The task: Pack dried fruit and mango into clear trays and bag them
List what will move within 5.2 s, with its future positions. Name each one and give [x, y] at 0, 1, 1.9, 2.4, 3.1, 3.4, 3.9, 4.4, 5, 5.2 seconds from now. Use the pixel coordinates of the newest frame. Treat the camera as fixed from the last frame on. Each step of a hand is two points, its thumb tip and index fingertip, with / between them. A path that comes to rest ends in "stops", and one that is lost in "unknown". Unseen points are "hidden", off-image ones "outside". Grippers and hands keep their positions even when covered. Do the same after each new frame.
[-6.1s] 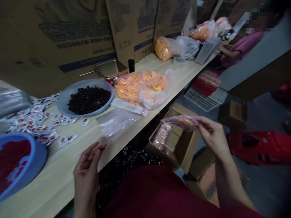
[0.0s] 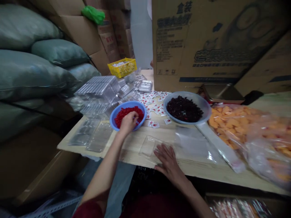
dark dried fruit piece: hidden [174, 135] [170, 145] stops
dark dried fruit piece: hidden hidden hidden hidden [186, 110] [179, 136] hidden hidden [168, 150] [168, 150]
red dried fruit piece: hidden hidden hidden hidden [160, 147] [166, 152] [166, 157] stops
left hand: [137, 120]/[138, 119] [133, 118]/[133, 119] [140, 121]/[142, 119] [133, 121]/[133, 122] [160, 146]/[161, 147] [165, 154]/[166, 153] [131, 120]/[132, 115] [132, 116]/[131, 116] [167, 159]/[168, 160] [162, 158]/[165, 156]
right hand: [157, 165]/[154, 153] [176, 136]/[176, 137] [171, 154]/[169, 149] [188, 117]/[187, 117] [188, 110]/[186, 110] [180, 134]/[179, 136] [168, 156]/[164, 156] [168, 168]/[164, 162] [173, 167]/[169, 164] [171, 167]/[166, 160]

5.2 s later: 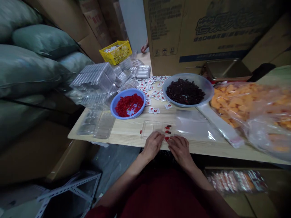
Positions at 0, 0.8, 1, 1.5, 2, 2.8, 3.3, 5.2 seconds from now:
white and red sachet: hidden [156, 111] [156, 111] [156, 111] [169, 117] [159, 124] stops
white and red sachet: hidden [151, 110] [151, 110] [149, 109] [156, 121] [156, 134] [159, 132] [158, 134]
red dried fruit piece: [141, 131] [123, 106] hidden hidden hidden hidden hidden hidden
left hand: [162, 140]/[166, 137] [124, 107]/[124, 105] [129, 106]/[130, 102] [151, 111]/[154, 109] [156, 124]/[158, 119] [155, 134]/[157, 136] [159, 136]/[159, 136] unknown
right hand: [171, 146]/[167, 141] [173, 145]/[168, 140] [172, 145]/[168, 140] [156, 112]/[154, 112] [167, 116]/[169, 117] [171, 137]/[168, 136] [176, 145]/[173, 145] outside/[289, 132]

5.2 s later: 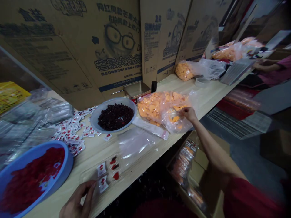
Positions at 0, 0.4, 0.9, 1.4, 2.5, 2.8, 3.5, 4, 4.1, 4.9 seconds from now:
orange mango slice: hidden hidden hidden [175, 115] [75, 208] [73, 211] outside stops
orange mango slice: hidden hidden hidden hidden [94, 178] [90, 178] [77, 185] [82, 189] [83, 192] [75, 203]
right hand: [179, 114]/[179, 115] [175, 118]/[175, 117] [169, 120]/[167, 117] [174, 118]/[173, 116] [86, 176]/[90, 172] [90, 175]/[84, 174] [76, 190]/[77, 177] [89, 185]/[78, 190] [88, 188]/[77, 194] [100, 197]/[91, 177]

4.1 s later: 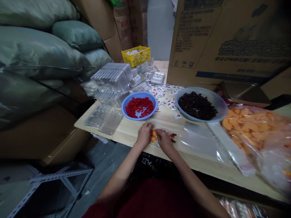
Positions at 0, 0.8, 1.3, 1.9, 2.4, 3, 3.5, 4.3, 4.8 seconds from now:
clear plastic lid: hidden [113, 119] [112, 120] [110, 114] [121, 110] [169, 134] [162, 141] [161, 144] [161, 144]
left hand: [152, 130]/[155, 129] [121, 123]/[121, 123] [118, 124]/[118, 126] [108, 119]/[110, 118] [107, 116]/[109, 119] [168, 143]/[168, 148] [168, 147]/[167, 147] [167, 147]/[167, 149] [166, 147]/[167, 152]
right hand: [157, 134]/[151, 131] [159, 145]/[160, 130] [167, 150]/[164, 134] [167, 146]/[167, 135] [170, 139]/[170, 129] [164, 145]/[164, 123] [168, 144]/[158, 127] [169, 147]/[155, 129] [167, 148]/[154, 130]

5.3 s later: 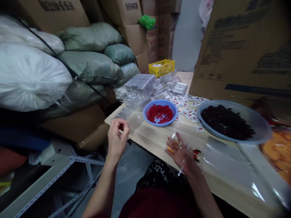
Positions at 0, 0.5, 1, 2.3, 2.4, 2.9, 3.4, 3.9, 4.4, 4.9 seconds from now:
clear compartment tray: [184, 151] [184, 151] [184, 151] [184, 151] [181, 149] [178, 162] [189, 161] [175, 147] [173, 148] [177, 145]
clear plastic lid: [181, 155] [185, 155] [177, 153] [182, 148] [181, 149] [178, 162] [189, 161] [175, 147] [173, 148] [177, 145]
clear plastic lid: [126, 120] [133, 120] stops
white and red sachet: [186, 146] [186, 146] [186, 146] [186, 146] [183, 143] [182, 155] [191, 153] [176, 141] [173, 141] [177, 138]
white and red sachet: [183, 155] [183, 155] [183, 155] [183, 155] [181, 153] [177, 166] [190, 166] [180, 152] [177, 152] [182, 150]
orange mango slice: [171, 150] [171, 150] [171, 150] [171, 150] [172, 149] [167, 158] [173, 160] [165, 154] [163, 155] [168, 153]
orange mango slice: [173, 144] [173, 144] [173, 144] [173, 144] [173, 142] [170, 151] [175, 151] [163, 145] [161, 146] [166, 144]
dark dried fruit piece: [198, 151] [198, 151] [198, 151] [198, 151] [195, 146] [192, 143] [190, 140] [188, 138] [185, 137] [189, 134]
red dried fruit piece: [196, 153] [196, 153] [196, 153] [196, 153] [193, 147] [191, 145] [188, 142] [185, 140] [182, 139] [187, 136]
dark dried fruit piece: [197, 155] [197, 155] [197, 155] [197, 155] [194, 152] [194, 149] [193, 147] [192, 145] [188, 143] [194, 141]
red dried fruit piece: [194, 162] [194, 162] [194, 162] [194, 162] [191, 160] [197, 166] [205, 174] [190, 151] [187, 151] [193, 149]
clear plastic bag: [230, 165] [230, 165] [230, 165] [230, 165] [230, 165] [230, 165] [230, 165] [230, 165] [232, 162] [235, 159]
left hand: [130, 125]/[131, 126] [138, 124]/[138, 123] [169, 160]/[173, 146] [170, 143]/[175, 134] [170, 143]/[175, 134] [169, 150]/[165, 139] [178, 155]/[179, 150] [169, 150]/[170, 145] [166, 149]/[167, 144] [171, 148]/[172, 142]
right hand: [186, 150]/[177, 133] [190, 150]/[182, 136] [192, 145]/[181, 133] [198, 145]/[196, 140] [198, 148]/[197, 142] [194, 162]/[200, 154] [204, 156]/[208, 145] [221, 162]/[223, 160] [220, 156]/[218, 154] [216, 154]/[224, 162]

